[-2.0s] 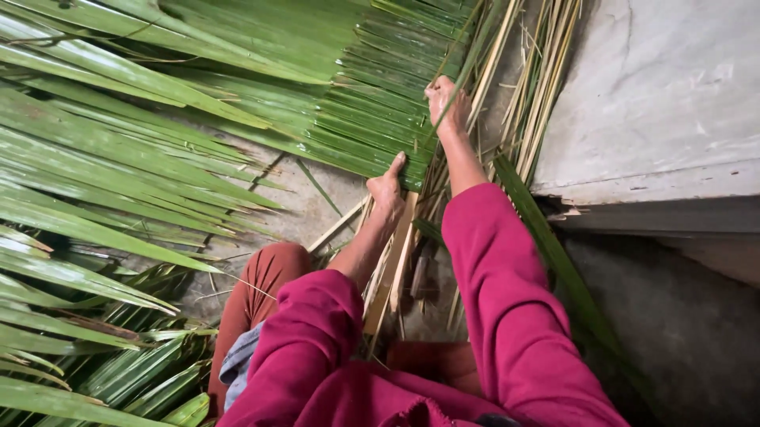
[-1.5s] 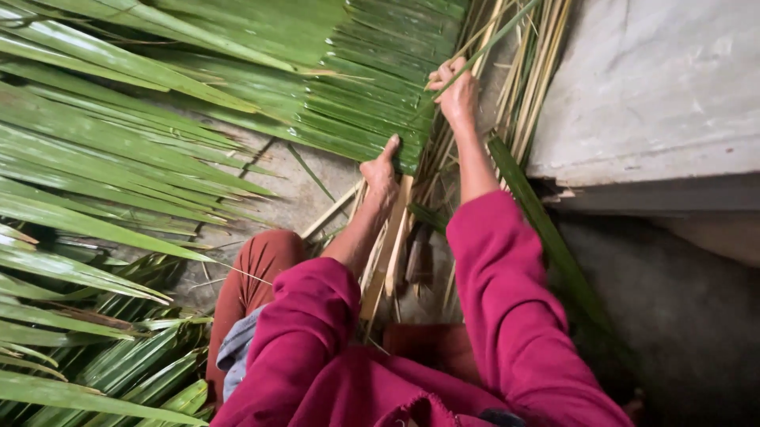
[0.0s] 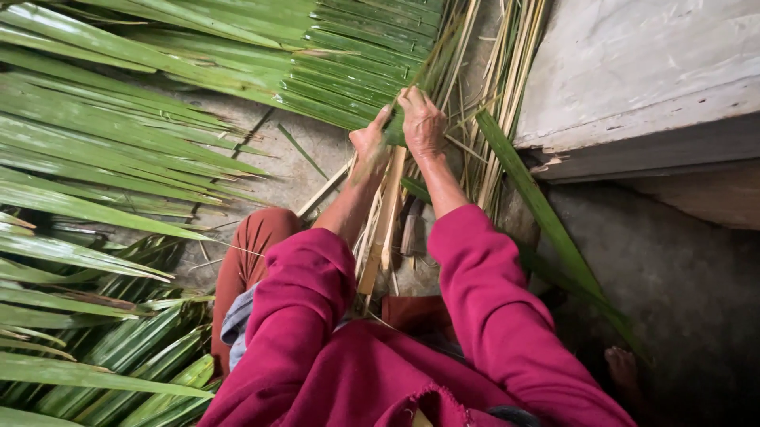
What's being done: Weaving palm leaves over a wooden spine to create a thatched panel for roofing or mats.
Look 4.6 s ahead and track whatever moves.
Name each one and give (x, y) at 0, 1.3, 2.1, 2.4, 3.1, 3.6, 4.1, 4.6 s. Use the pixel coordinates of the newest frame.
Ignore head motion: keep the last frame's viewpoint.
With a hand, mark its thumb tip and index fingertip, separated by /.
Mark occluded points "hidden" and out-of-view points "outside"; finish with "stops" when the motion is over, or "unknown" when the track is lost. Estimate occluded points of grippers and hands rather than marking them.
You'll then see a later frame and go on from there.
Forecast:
thatched palm panel on wooden spine: (347, 65) (365, 53) (357, 55) (356, 57) (354, 63) (355, 68) (355, 77) (350, 84)
thin green stitching strip: (425, 69) (448, 47) (441, 49) (441, 48) (437, 53) (425, 99) (420, 111) (421, 138)
left hand: (389, 113)/(376, 125) (410, 85)/(393, 100) (405, 86)/(386, 102) (410, 90)/(389, 105) (402, 97)/(383, 111) (401, 111)/(379, 129) (380, 131)/(370, 147) (363, 151)/(375, 110)
right hand: (398, 97)/(403, 102) (431, 144)/(429, 133) (397, 120)/(410, 112) (410, 117)/(409, 117) (444, 102)/(455, 84) (433, 87)/(430, 89) (404, 146)/(396, 136) (395, 144)/(392, 139)

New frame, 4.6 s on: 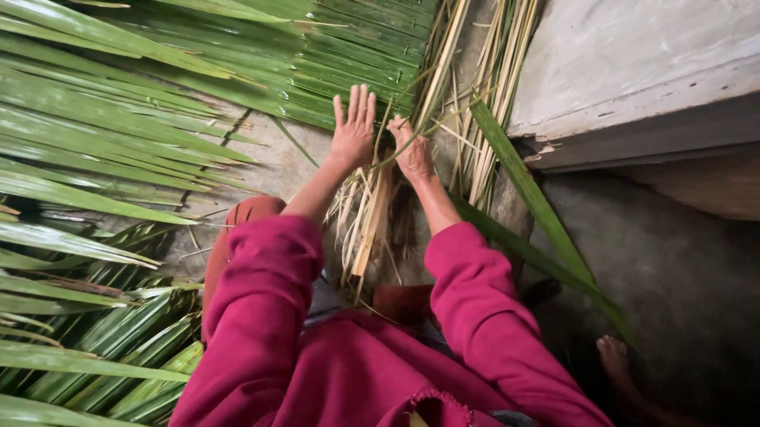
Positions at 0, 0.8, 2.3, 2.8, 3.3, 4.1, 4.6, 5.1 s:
thin green stitching strip: (418, 125) (387, 90) (403, 67) (405, 81) (407, 97) (406, 93) (406, 100) (400, 104)
left hand: (358, 137)/(371, 94) (378, 128)/(380, 94) (376, 123)/(382, 87) (382, 120)/(387, 91) (385, 129)/(383, 98) (387, 131)/(383, 98) (387, 135)/(385, 99) (374, 130)/(384, 97)
right hand: (392, 130)/(388, 125) (391, 227)/(387, 217) (419, 90)/(415, 84) (394, 122)/(392, 112) (384, 136)/(382, 131) (384, 136)/(382, 135) (377, 155)/(370, 136) (376, 156)/(377, 159)

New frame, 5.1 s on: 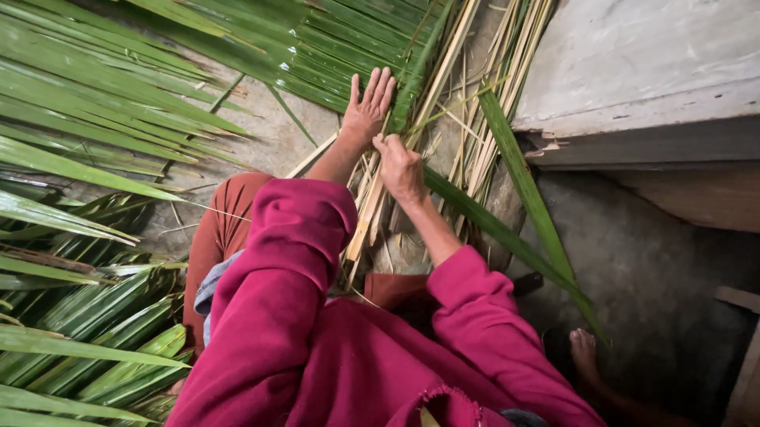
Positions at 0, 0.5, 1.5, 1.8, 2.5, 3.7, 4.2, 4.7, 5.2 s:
thin green stitching strip: (410, 89) (409, 63) (422, 103) (416, 121) (414, 105) (416, 125) stops
long green palm leaf: (530, 192) (530, 192) (530, 192) (530, 192) (530, 192) (550, 249) (552, 235) (640, 199) (606, 196)
long green palm leaf: (505, 234) (505, 234) (505, 234) (505, 234) (505, 234) (551, 263) (552, 244) (569, 174) (547, 196)
left hand: (378, 113)/(392, 79) (389, 122)/(393, 82) (386, 124)/(395, 84) (385, 116)/(396, 84) (385, 115)/(395, 83) (365, 196)/(377, 171) (408, 202)/(414, 190) (556, 154)/(561, 145) (526, 174)/(527, 163)
right hand: (380, 142)/(381, 145) (389, 127)/(392, 134) (390, 138)/(387, 144) (387, 151)/(382, 152) (383, 163)/(385, 181) (504, 197)/(519, 175) (512, 195)/(520, 182) (589, 189)/(611, 169) (556, 147)/(579, 108)

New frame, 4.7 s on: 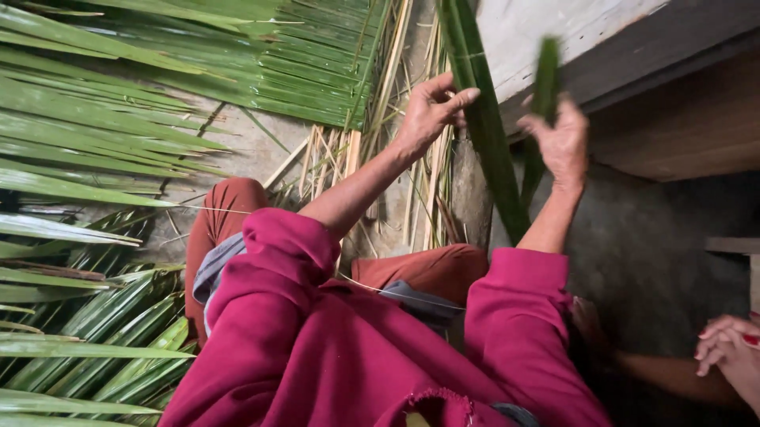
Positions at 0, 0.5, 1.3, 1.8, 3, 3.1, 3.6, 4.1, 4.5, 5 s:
long green palm leaf: (541, 113) (478, 97) (392, 143) (407, 140) (386, 133) (385, 132) (383, 133) (385, 133) (388, 136) (393, 136)
long green palm leaf: (481, 107) (461, 128) (392, 143) (407, 140) (385, 134) (384, 134) (383, 135) (385, 135) (387, 138) (393, 139)
left hand: (474, 95)/(477, 87) (451, 119)/(453, 110) (308, 131)/(305, 141) (306, 115)/(300, 127) (295, 111)/(298, 119) (294, 110)/(294, 120) (294, 114)/(293, 124) (300, 117)/(297, 125) (309, 114)/(306, 122) (340, 131)/(345, 147)
right hand: (519, 125)/(532, 102) (465, 85)/(469, 41) (366, 154)/(373, 158) (346, 186)/(359, 175) (377, 127)/(377, 110) (376, 130)/(377, 113) (373, 128)/(383, 123) (363, 126)/(384, 129) stops

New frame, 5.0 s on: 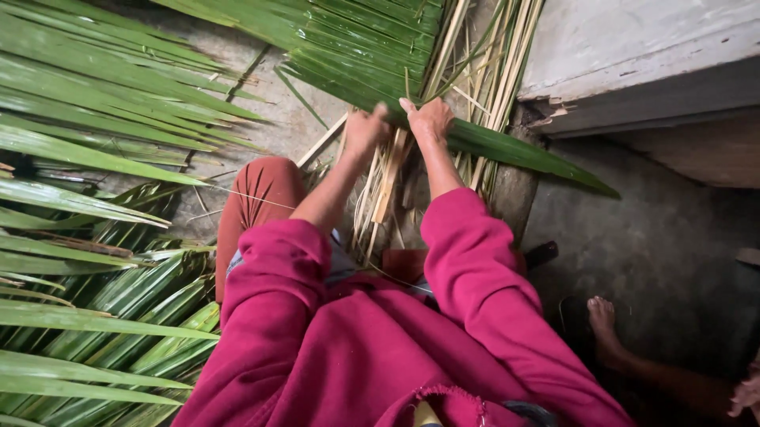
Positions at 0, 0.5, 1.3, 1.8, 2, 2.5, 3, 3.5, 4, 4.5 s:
thatched palm panel on wooden spine: (362, 36) (364, 32) (370, 22) (369, 7) (371, 10) (374, 18) (374, 26) (378, 19) stops
long green palm leaf: (442, 122) (448, 128) (393, 95) (379, 80) (367, 75) (324, 84) (323, 117) (324, 121) (322, 111) (322, 108)
long green palm leaf: (442, 125) (448, 130) (393, 99) (379, 84) (367, 79) (324, 86) (323, 119) (324, 123) (322, 114) (322, 111)
left hand: (383, 109)/(385, 127) (407, 141)/(392, 137) (405, 90)/(409, 108) (408, 68)/(427, 104) (402, 71)/(379, 90) (355, 76)/(345, 93) (344, 100)/(339, 123) (346, 100)/(342, 123) (349, 93)/(346, 111) (347, 92)/(342, 112)
right hand: (407, 103)/(424, 113) (410, 104)/(422, 111) (418, 88)/(438, 89) (421, 66)/(437, 69) (419, 65)/(427, 76) (426, 89)/(437, 89) (438, 93)/(440, 91) (424, 86)/(434, 81) (436, 90)/(441, 78) (457, 82)/(450, 80)

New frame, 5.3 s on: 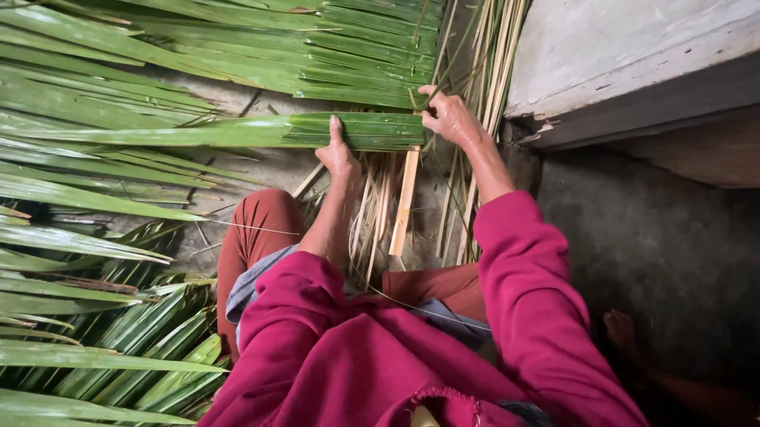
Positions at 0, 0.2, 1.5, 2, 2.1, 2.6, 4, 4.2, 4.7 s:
thatched palm panel on wooden spine: (362, 53) (361, 53) (362, 55) (359, 66) (358, 65) (357, 65) (348, 69) (346, 68) (340, 63)
long green palm leaf: (309, 130) (311, 134) (313, 134) (312, 123) (311, 122) (308, 121) (300, 110) (299, 107) (297, 99)
long green palm leaf: (309, 133) (311, 136) (313, 137) (312, 125) (311, 124) (308, 124) (300, 112) (299, 110) (297, 102)
left hand: (335, 113)/(332, 129) (332, 119)/(332, 132) (332, 118)/(330, 134) (333, 106)/(329, 123) (331, 104)/(329, 121) (333, 101)/(330, 118) (328, 98)/(318, 109) (324, 93)/(318, 109) (389, 95)/(376, 108)
right hand: (427, 113)/(420, 88) (427, 118)/(421, 88) (428, 122)/(429, 121) (428, 117)/(430, 118) (427, 116)/(430, 116) (419, 104)/(429, 102) (402, 99)/(415, 103) (398, 95)/(411, 98) (396, 88)/(406, 92)

